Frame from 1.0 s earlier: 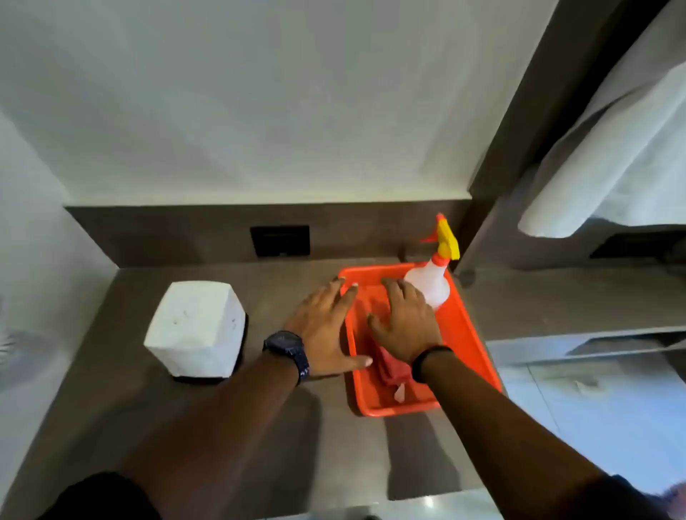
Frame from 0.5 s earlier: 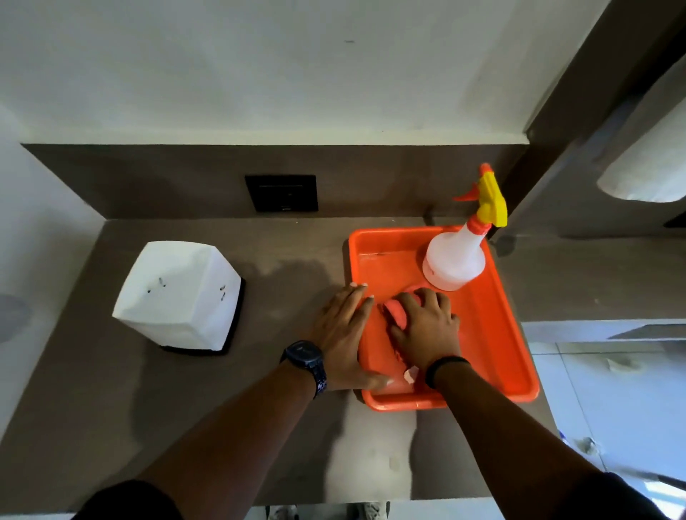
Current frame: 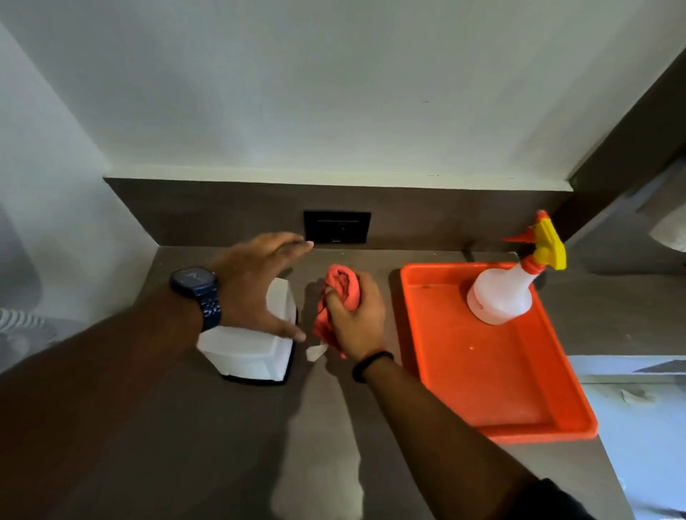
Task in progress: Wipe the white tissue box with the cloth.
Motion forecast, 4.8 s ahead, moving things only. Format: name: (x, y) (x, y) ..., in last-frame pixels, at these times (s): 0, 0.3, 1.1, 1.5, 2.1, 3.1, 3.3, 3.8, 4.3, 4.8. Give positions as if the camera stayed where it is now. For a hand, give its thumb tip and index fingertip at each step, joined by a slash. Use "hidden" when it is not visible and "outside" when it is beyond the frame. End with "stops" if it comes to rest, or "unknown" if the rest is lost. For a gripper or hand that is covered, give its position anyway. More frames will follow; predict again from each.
red cloth: (334, 303) (291, 312) (282, 347) (290, 321) (289, 330) (284, 310) (275, 345) (285, 353) (208, 296) (220, 300)
white tissue box: (253, 338) (248, 328) (249, 333) (250, 334) (250, 333) (248, 333) (249, 332) (247, 333) (225, 342) (230, 339)
left hand: (308, 335)/(310, 241) (251, 371)/(270, 267) (260, 361)/(273, 267) (259, 362)/(274, 267) (259, 362)/(272, 266) (259, 361)/(274, 271) (259, 361)/(272, 266) (260, 359)/(271, 263) (232, 360)/(210, 243) (236, 361)/(218, 248)
right hand: (327, 291)/(335, 279) (287, 293)/(297, 285) (297, 323)/(290, 315) (299, 290)/(295, 292) (298, 299)/(291, 303) (298, 280)/(291, 285) (293, 306)/(282, 313) (300, 321)/(291, 325) (201, 300)/(221, 275) (219, 321)/(236, 285)

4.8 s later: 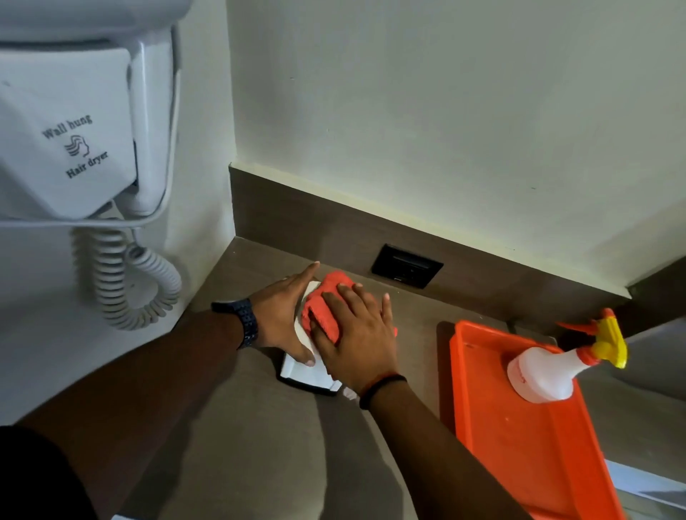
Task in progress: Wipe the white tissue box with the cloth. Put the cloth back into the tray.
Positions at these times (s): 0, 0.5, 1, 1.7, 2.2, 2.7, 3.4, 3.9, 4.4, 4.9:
red cloth: (332, 306) (339, 308) (340, 308) (413, 335) (372, 354) (348, 350) (342, 357) (352, 338) (355, 324) (354, 317)
white tissue box: (315, 343) (319, 341) (322, 342) (336, 332) (320, 329) (317, 332) stops
left hand: (319, 365)/(318, 257) (322, 363)/(327, 280) (326, 362)/(322, 284) (358, 353)/(351, 288) (313, 371)/(350, 277) (333, 368)/(347, 283) (335, 369)/(347, 280) (332, 369)/(348, 280) (332, 367)/(345, 288) (330, 366)/(347, 292)
right hand: (313, 323)/(325, 294) (325, 324)/(331, 298) (328, 329)/(325, 306) (420, 314)/(422, 308) (372, 334)/(376, 325) (353, 324)/(347, 320) (346, 337)/(342, 329) (363, 311)/(352, 310) (364, 302)/(350, 300) (362, 296)/(352, 297)

